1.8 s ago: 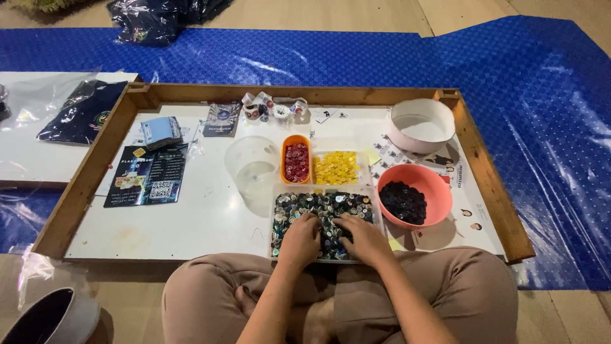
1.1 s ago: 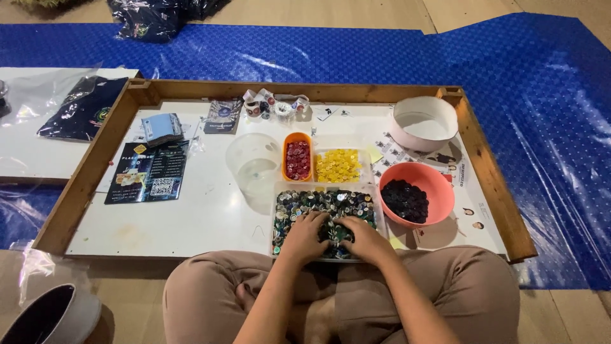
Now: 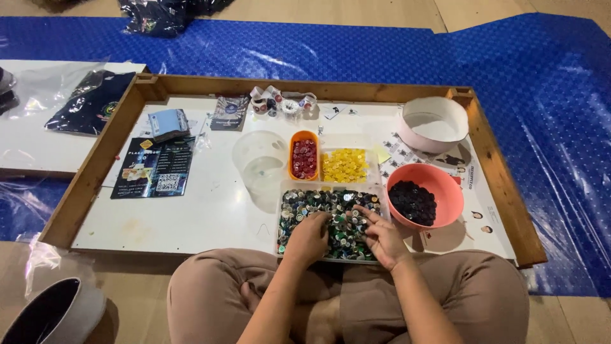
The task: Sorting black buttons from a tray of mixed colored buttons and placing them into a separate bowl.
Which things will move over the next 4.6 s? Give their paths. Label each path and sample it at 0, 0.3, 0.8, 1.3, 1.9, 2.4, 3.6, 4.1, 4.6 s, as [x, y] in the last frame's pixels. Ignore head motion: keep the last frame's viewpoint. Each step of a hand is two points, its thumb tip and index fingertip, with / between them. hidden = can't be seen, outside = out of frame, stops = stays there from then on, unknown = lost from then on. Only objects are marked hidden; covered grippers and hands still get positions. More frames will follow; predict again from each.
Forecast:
black button: hidden hidden hidden hidden hidden hidden [354, 226] [409, 199] hidden
left hand: [325, 228]/[331, 216] [326, 228]/[332, 219] [325, 228]/[332, 220] [325, 228]/[332, 221] [331, 233]/[335, 223] [321, 224]/[326, 216] [323, 223]/[326, 224] [340, 239]/[342, 231] [320, 225]/[319, 225]
right hand: [366, 234]/[356, 207] [364, 228]/[355, 204] [363, 230]/[353, 207] [387, 219]/[373, 202] [367, 242]/[363, 230] [367, 223]/[361, 220] [353, 227]/[356, 223] [406, 203]/[413, 198] [348, 238]/[347, 233]

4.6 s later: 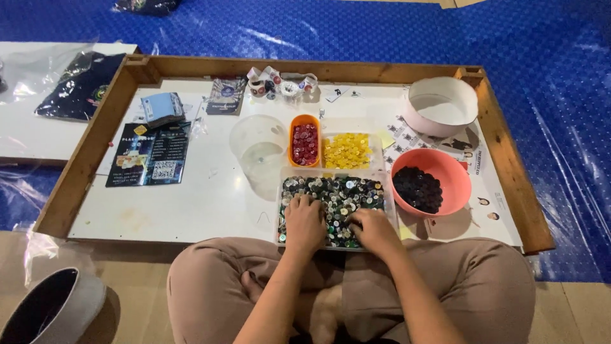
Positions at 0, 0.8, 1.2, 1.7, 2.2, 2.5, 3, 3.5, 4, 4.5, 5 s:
left hand: [321, 213]/[320, 213] [330, 218]/[329, 219] [324, 214]/[331, 215] [327, 217]/[328, 203] [326, 218]/[327, 199] [319, 212]/[323, 202] [315, 210]/[312, 189] [333, 211]/[307, 193] [355, 214]/[353, 195] [345, 197]/[320, 182] [362, 221]/[359, 201]
right hand: [350, 226]/[348, 221] [354, 220]/[354, 214] [359, 211]/[358, 205] [390, 194]/[387, 191] [352, 222]/[344, 207] [365, 203]/[362, 181] [353, 232]/[332, 215] [369, 222]/[360, 220] [376, 221]/[365, 221] [376, 221]/[365, 216] [383, 221]/[368, 206]

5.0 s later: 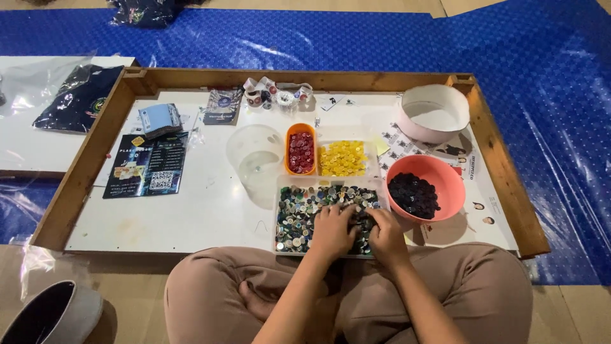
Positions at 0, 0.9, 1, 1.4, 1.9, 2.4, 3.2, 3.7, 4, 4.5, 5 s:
black button: hidden hidden hidden hidden [352, 215] [393, 200] hidden hidden hidden hidden hidden
black button: hidden hidden hidden hidden hidden hidden [349, 217] [384, 203] [404, 194] hidden hidden
left hand: [358, 227]/[355, 207] [303, 217]/[306, 212] [309, 219]/[309, 213] [318, 225]/[318, 223] [326, 224]/[323, 223] [302, 218]/[303, 206] [324, 222]/[325, 217] [309, 225]/[316, 205] [314, 229]/[322, 205] [322, 223]/[325, 215] [326, 231]/[334, 209]
right hand: [379, 227]/[364, 212] [373, 225]/[361, 222] [373, 224]/[361, 223] [373, 223]/[361, 223] [358, 224]/[349, 219] [390, 201]/[393, 204] [353, 220]/[346, 218] [356, 216]/[357, 216] [402, 199]/[404, 193] [350, 220]/[345, 218] [334, 229]/[336, 221]

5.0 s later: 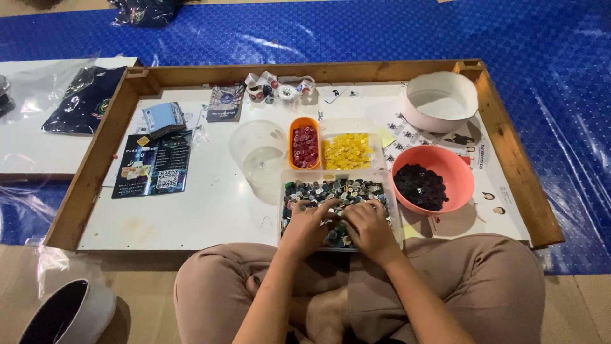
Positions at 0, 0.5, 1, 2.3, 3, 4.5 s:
left hand: [331, 224]/[339, 203] [327, 218]/[332, 212] [335, 223]/[334, 221] [317, 212]/[317, 205] [325, 218]/[320, 205] [326, 223]/[329, 219]
right hand: [340, 222]/[341, 215] [355, 208]/[353, 209] [343, 220]/[345, 220] [413, 188]/[418, 190] [378, 206]/[372, 192] [356, 216]/[351, 212]

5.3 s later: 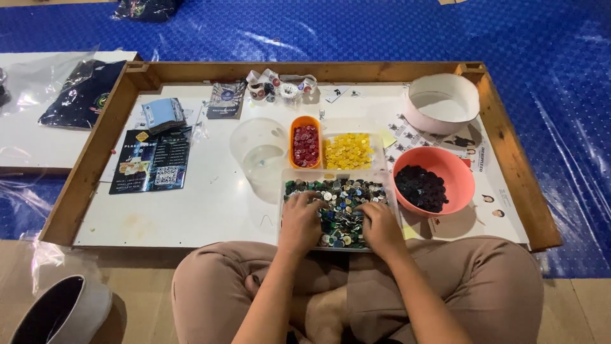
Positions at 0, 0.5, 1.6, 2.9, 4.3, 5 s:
left hand: [317, 216]/[326, 209] [314, 215]/[317, 210] [333, 232]/[335, 226] [336, 223]/[333, 219] [324, 215]/[326, 212] [319, 207]/[327, 199]
right hand: [366, 217]/[355, 211] [371, 212]/[362, 207] [418, 191]/[422, 182] [397, 196]/[398, 190] [357, 212]/[351, 210] [353, 216]/[349, 212]

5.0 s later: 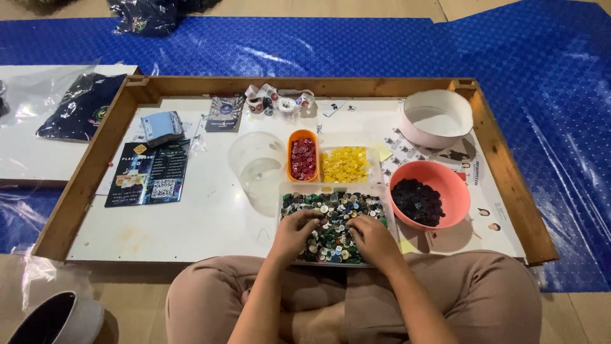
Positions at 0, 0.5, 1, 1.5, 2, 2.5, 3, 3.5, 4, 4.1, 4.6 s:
handful of mixed colored buttons: hidden hidden hidden hidden hidden hidden [334, 233] [334, 216] [339, 224] hidden hidden
left hand: [317, 221]/[324, 213] [331, 234]/[327, 235] [317, 238]/[319, 238] [330, 233]/[326, 233] [336, 240]/[335, 239] [335, 245]/[319, 226] [337, 253]/[321, 218] [329, 224]/[326, 211] [318, 216]/[304, 204] [312, 215]/[313, 199] [315, 232]/[321, 220]
right hand: [351, 230]/[347, 225] [340, 234]/[337, 223] [387, 221]/[385, 217] [387, 219]/[383, 204] [363, 227]/[358, 221] [371, 222]/[369, 224] [338, 250]/[342, 219] [353, 225]/[350, 207] [370, 233]/[365, 201] [370, 227]/[360, 198] [348, 242]/[337, 224]

